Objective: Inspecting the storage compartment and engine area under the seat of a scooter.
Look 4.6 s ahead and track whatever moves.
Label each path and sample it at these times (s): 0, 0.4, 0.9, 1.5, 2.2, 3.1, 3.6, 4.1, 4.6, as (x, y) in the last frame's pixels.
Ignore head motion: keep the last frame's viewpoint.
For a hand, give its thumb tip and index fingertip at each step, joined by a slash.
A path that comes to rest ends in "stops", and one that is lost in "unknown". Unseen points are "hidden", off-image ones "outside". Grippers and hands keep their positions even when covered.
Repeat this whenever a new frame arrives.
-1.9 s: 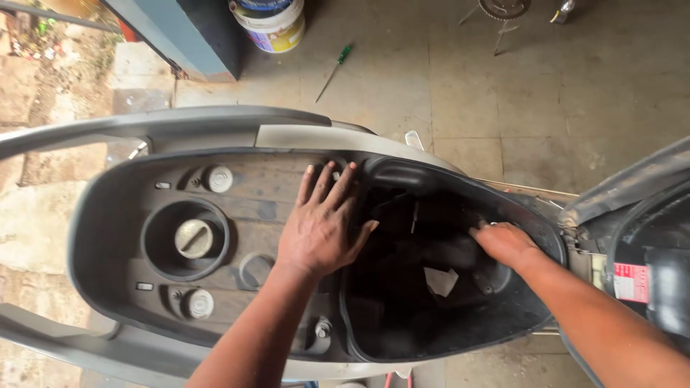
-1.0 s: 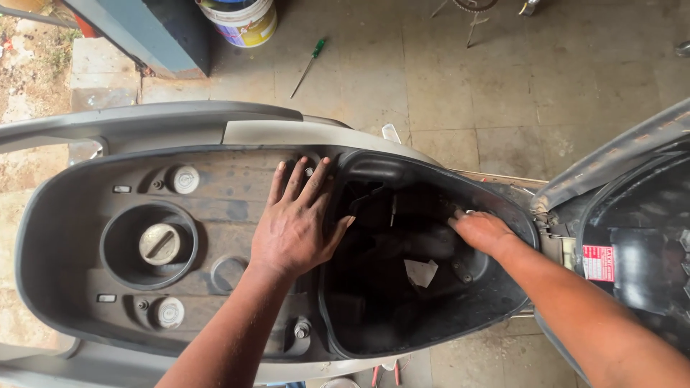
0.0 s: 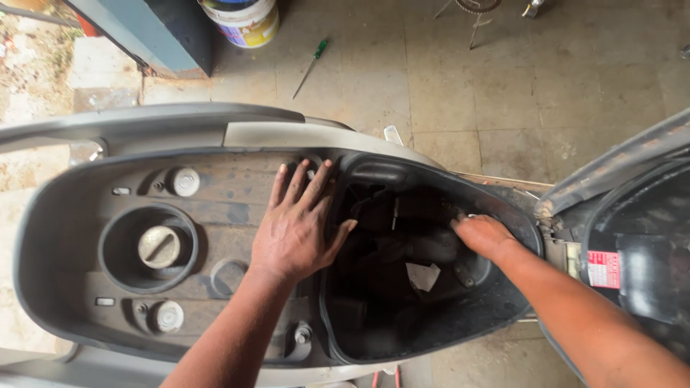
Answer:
dark cloth rag: (414, 246) (414, 246) (414, 246) (414, 246) (414, 246) (414, 246) (414, 246) (432, 270) (491, 250)
left hand: (352, 222)/(330, 180) (352, 222)/(331, 179) (350, 218)/(331, 171) (330, 197)/(309, 161) (331, 199)/(312, 167) stops
right hand: (466, 228)/(461, 224) (471, 228)/(466, 224) (466, 229)/(462, 226) (469, 228)/(459, 221) (469, 230)/(465, 227) (469, 229)/(465, 227) (459, 227)/(457, 223) (447, 267)/(435, 257) (405, 261)/(393, 251)

